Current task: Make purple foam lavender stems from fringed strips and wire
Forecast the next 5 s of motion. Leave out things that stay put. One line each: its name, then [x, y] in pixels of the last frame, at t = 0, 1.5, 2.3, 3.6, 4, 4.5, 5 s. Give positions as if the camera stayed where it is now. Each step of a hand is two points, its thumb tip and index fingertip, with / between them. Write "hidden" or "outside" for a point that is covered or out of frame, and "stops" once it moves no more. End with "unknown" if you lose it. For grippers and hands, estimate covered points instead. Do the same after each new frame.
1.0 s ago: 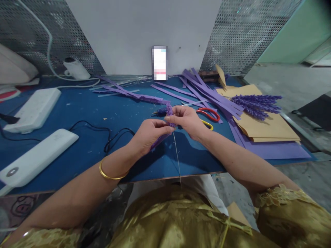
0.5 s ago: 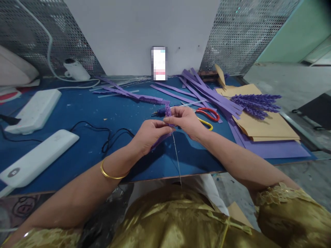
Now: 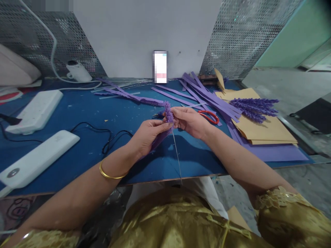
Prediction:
purple foam lavender stem on wire with trailing fringed strip: [171, 121] [172, 122] [170, 121] [172, 121] [171, 121] [169, 120] [156, 109]
left hand: [176, 125]/[175, 125] [174, 128]/[174, 131] [176, 131]/[174, 131] [173, 127]/[173, 131] [174, 128]/[173, 131] [173, 128]/[172, 130] [162, 111]/[161, 112]
right hand: [170, 114]/[167, 118] [167, 122]/[175, 119] [163, 124]/[174, 121] [168, 122]/[173, 120] [165, 123]/[173, 119] [163, 120]/[170, 117] [162, 125]/[164, 130]

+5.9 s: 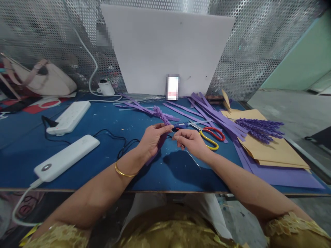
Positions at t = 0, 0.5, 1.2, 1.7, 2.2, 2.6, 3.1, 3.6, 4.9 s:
left hand: [178, 127]/[171, 127] [174, 121]/[171, 122] [166, 115]/[167, 119] [160, 110]/[160, 113] [173, 121]/[170, 123] [171, 120]/[169, 122] [170, 120]/[168, 122] [164, 114]/[162, 118] [172, 119]/[172, 121]
right hand: [175, 137]/[174, 141] [175, 137]/[175, 141] [175, 136]/[174, 140] [178, 134]/[177, 139] [179, 132]/[178, 137] [178, 133]/[177, 139] [177, 136]/[177, 141] [177, 135]/[177, 140] [180, 132]/[179, 137]

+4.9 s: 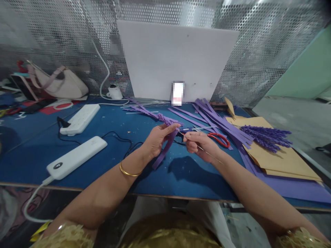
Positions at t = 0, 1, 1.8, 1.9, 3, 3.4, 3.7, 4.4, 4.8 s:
purple foam lavender stem on wire with trailing fringed strip: [174, 127] [173, 129] [173, 131] [173, 131] [160, 122] [164, 122] stops
blue hot glue gun with long glue stick: [183, 133] [187, 132] [187, 124] [199, 115] [204, 120] [185, 135] stops
left hand: [178, 123]/[177, 125] [178, 126]/[177, 129] [177, 126]/[177, 130] [177, 126]/[177, 129] [164, 114]/[161, 119] [168, 118]/[167, 121] stops
right hand: [185, 136]/[184, 141] [191, 126]/[189, 135] [192, 128]/[193, 130] [196, 123]/[200, 122] [197, 126]/[195, 129] [180, 142]/[187, 144] stops

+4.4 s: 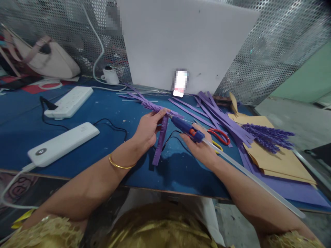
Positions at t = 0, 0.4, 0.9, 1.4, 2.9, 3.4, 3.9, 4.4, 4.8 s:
purple foam lavender stem on wire with trailing fringed strip: [164, 114] [164, 114] [164, 113] [164, 113] [163, 112] [161, 111] [160, 112] [162, 113] [171, 120]
left hand: [170, 108]/[169, 111] [169, 108]/[168, 111] [169, 108]/[168, 110] [169, 107]/[168, 110] [168, 106]/[165, 108] [166, 104]/[163, 108] [165, 104]/[162, 108] [168, 107]/[165, 110] [178, 116]/[176, 117]
right hand: [180, 134]/[190, 139] [180, 134]/[190, 138] [180, 135]/[190, 139] [179, 136]/[189, 140] [177, 138]/[188, 142] [178, 136]/[188, 140] [188, 121]/[187, 128] [187, 128]/[187, 125] [195, 121]/[193, 121]

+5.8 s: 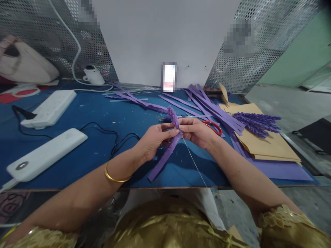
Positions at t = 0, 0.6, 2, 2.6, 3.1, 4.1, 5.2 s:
left hand: [182, 131]/[179, 129] [183, 136]/[181, 138] [183, 138]/[181, 139] [185, 138]/[182, 139] [183, 134]/[182, 137] [183, 140]/[182, 140] [184, 134]/[181, 137]
right hand: [178, 128]/[175, 125] [178, 127]/[177, 127] [175, 127]/[175, 127] [174, 130]/[175, 129] [179, 128]/[179, 127] [173, 132]/[181, 132] [174, 127]/[176, 128]

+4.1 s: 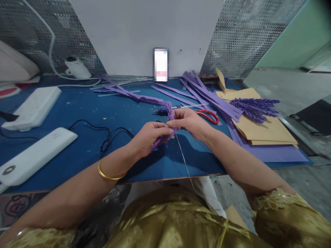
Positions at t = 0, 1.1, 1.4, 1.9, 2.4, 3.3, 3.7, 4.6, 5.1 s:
purple foam lavender stem on wire with trailing fringed strip: [172, 124] [169, 121] [170, 120] [173, 122] [172, 122] [158, 112] [157, 110] [155, 111] [155, 113]
left hand: [176, 132]/[176, 132] [177, 126]/[174, 128] [177, 123]/[173, 127] [177, 128]/[174, 131] [175, 129]/[173, 131] [166, 115]/[161, 117] [163, 108]/[161, 114] [163, 108]/[161, 113] [164, 113]/[162, 112]
right hand: [165, 124]/[174, 124] [165, 119]/[168, 120] [169, 119]/[168, 117] [169, 120]/[174, 119] [165, 123]/[173, 121] [160, 125]/[165, 130] [165, 122]/[166, 126] stops

